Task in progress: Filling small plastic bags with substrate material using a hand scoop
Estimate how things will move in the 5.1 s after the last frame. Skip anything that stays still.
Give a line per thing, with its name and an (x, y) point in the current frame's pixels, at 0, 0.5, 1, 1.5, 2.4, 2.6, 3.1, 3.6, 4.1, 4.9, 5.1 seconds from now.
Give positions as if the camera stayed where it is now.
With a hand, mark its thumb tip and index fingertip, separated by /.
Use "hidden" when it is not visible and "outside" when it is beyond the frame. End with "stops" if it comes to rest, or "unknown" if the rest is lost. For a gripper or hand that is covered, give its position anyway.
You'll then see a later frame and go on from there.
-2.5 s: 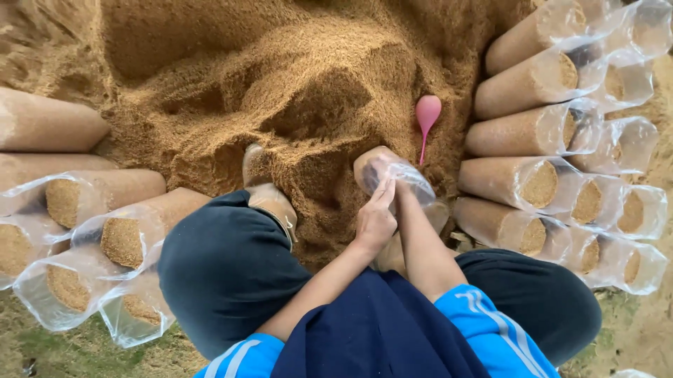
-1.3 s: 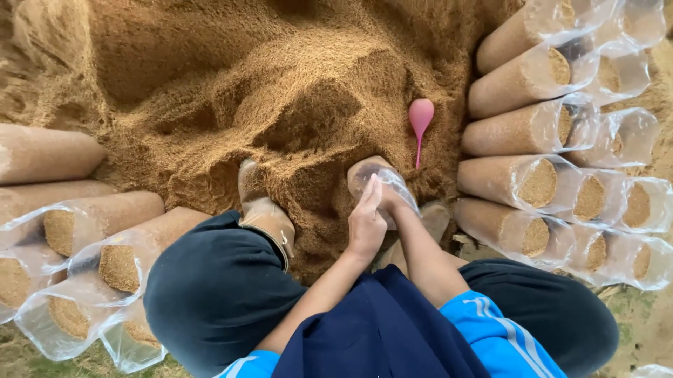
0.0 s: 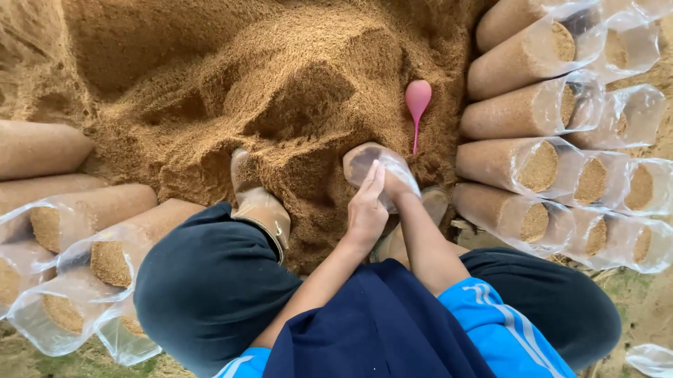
clear plastic bag with sawdust: (381, 174) (382, 172) (382, 181) (385, 174) (389, 172) (393, 174) (406, 169) (409, 177) (328, 103) (250, 64) (243, 74)
pink plastic scoop: (417, 106) (417, 106) (417, 106) (417, 106) (417, 106) (417, 106) (417, 106) (417, 106) (422, 112) (277, 68) (313, 92)
left hand: (373, 198)/(385, 166) (379, 202)/(389, 169) (372, 199)/(383, 168) (382, 201)/(392, 171) (380, 192)/(390, 162) (377, 188)/(392, 163) (383, 173)/(394, 151) (380, 181)/(393, 154) (273, 120)/(288, 61) (190, 101)/(175, 46) (191, 103)/(177, 46)
right hand: (386, 168)/(386, 156) (377, 162)/(376, 151) (383, 172)/(383, 162) (378, 165)/(378, 155) (376, 172)/(375, 164) (384, 175)/(381, 168) (426, 163)/(430, 163) (441, 157)/(436, 150) (418, 133)/(421, 127) (312, 89)/(309, 93) (322, 108)/(323, 112)

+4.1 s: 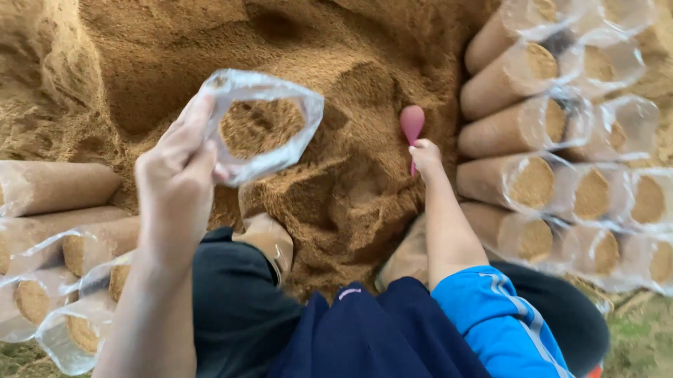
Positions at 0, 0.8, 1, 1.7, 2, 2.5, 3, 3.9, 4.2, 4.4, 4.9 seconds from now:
clear plastic bag with sawdust: (263, 128) (204, 109) (197, 116) (205, 112) (215, 116) (239, 120) (256, 108) (341, 163) (348, 163) (342, 166) (351, 159)
pink plastic scoop: (412, 129) (265, 102) (303, 120) (338, 152) (328, 137) (310, 111) (354, 145) (408, 136) (382, 99) (375, 93) (394, 102)
left hand: (213, 146)/(221, 96) (145, 135)/(134, 91) (146, 136)/(135, 91) (152, 135)/(143, 86) (165, 138)/(163, 94) (189, 140)/(188, 98) (214, 130)/(217, 77) (321, 153)/(323, 129) (330, 166)/(332, 131) (334, 170)/(333, 130) (339, 157)/(330, 126)
right hand: (410, 149)/(413, 144) (296, 115)/(295, 119) (310, 132)/(311, 135) (337, 168)/(341, 173) (303, 147)/(304, 152) (316, 129)/(315, 127) (354, 162)/(351, 165) (400, 149)/(404, 148) (374, 126)/(380, 120) (362, 131)/(375, 115) (375, 141)/(404, 107)

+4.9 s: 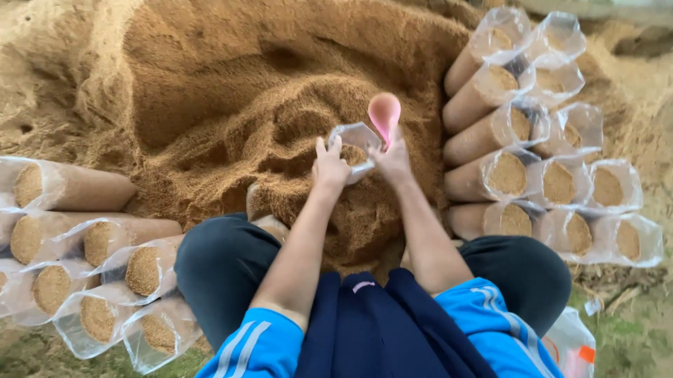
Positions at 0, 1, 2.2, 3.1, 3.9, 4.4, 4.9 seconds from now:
clear plastic bag with sawdust: (355, 151) (335, 138) stops
pink plastic scoop: (385, 118) (391, 167) (367, 128) (394, 167) (415, 152) (427, 144) (399, 171)
left hand: (342, 161)/(333, 138) (287, 106)/(268, 61) (304, 106)/(285, 62) (311, 148)/(305, 125) (314, 152)/(308, 130) (308, 158)/(301, 129) (318, 160)/(310, 135)
right hand: (371, 147)/(393, 121) (402, 180)/(398, 176) (381, 140)/(389, 144) (405, 180)/(401, 175) (342, 150)/(347, 155) (435, 159)/(432, 157) (406, 181)/(408, 175)

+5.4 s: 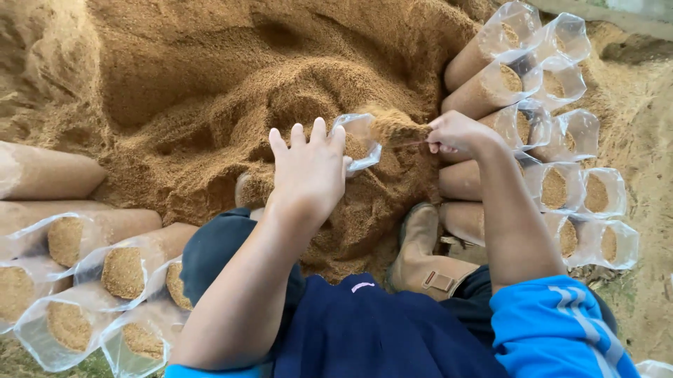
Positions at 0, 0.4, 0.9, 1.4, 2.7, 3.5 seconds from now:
clear plastic bag with sawdust: (357, 143) (357, 143) (357, 143) (357, 143) (363, 143) (363, 156)
pink plastic scoop: (405, 136) (403, 162) (402, 181) (405, 161) (414, 163) (414, 163)
left hand: (346, 158)/(336, 130) (346, 159)/(337, 132) (346, 161)/(336, 127) (350, 159)/(338, 129) (339, 149)/(337, 136) (339, 138)/(334, 131)
right hand: (431, 140)/(430, 151) (358, 146)/(363, 148) (398, 190)/(407, 192) (414, 173)/(409, 170) (380, 136)/(391, 138) (351, 159)/(355, 165)

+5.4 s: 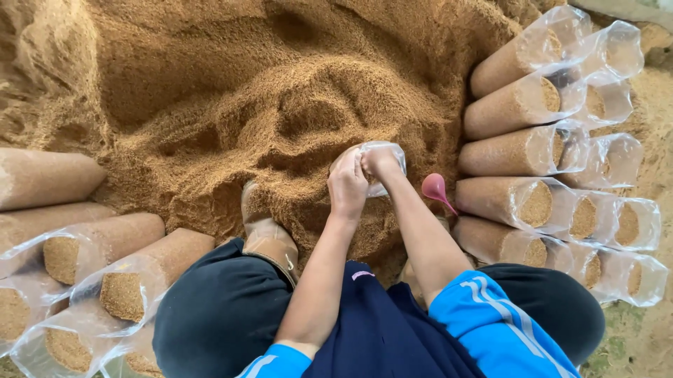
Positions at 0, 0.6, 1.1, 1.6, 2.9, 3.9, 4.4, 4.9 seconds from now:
pink plastic scoop: (436, 190) (436, 190) (436, 190) (436, 190) (436, 190) (436, 190) (436, 190) (414, 173)
left hand: (365, 151)/(362, 144) (358, 152)/(358, 146) (357, 150)/(357, 145) (361, 148)/(361, 144) (358, 146)/(360, 142) (355, 166)/(364, 160) (349, 167)/(350, 131) (357, 147)/(354, 126)
right hand: (373, 160)/(365, 167) (354, 166)/(354, 176) (358, 157)/(365, 158) (359, 153)/(356, 163) (348, 165)/(348, 171) (399, 150)/(405, 146) (375, 187)/(370, 172) (426, 168)/(427, 165)

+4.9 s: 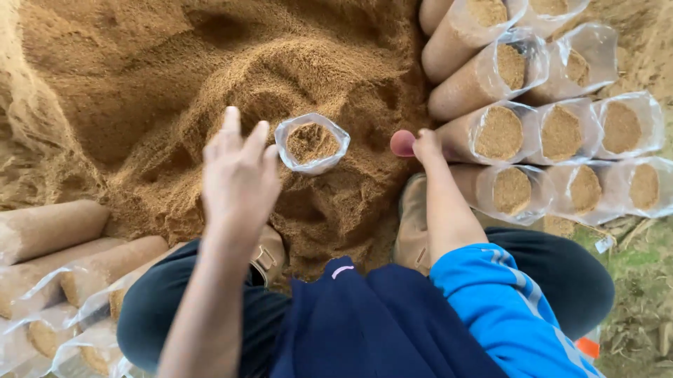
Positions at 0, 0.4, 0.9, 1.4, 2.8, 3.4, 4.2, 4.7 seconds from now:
pink plastic scoop: (405, 144) (394, 129) (376, 141) (376, 115) (373, 142) (374, 112) (328, 112) (385, 119)
left hand: (269, 144)/(265, 125) (255, 160)/(244, 132) (264, 168)/(247, 144) (281, 146)/(264, 128) (273, 158)/(252, 133) (281, 144)/(263, 128) (258, 176)/(237, 151) (275, 177)/(254, 149)
right hand: (415, 136)/(417, 132) (405, 144)/(408, 146) (387, 151)/(384, 144) (410, 116)/(406, 117) (385, 163)/(385, 153) (408, 121)/(401, 127) (364, 108)/(367, 105) (399, 134)/(392, 124)

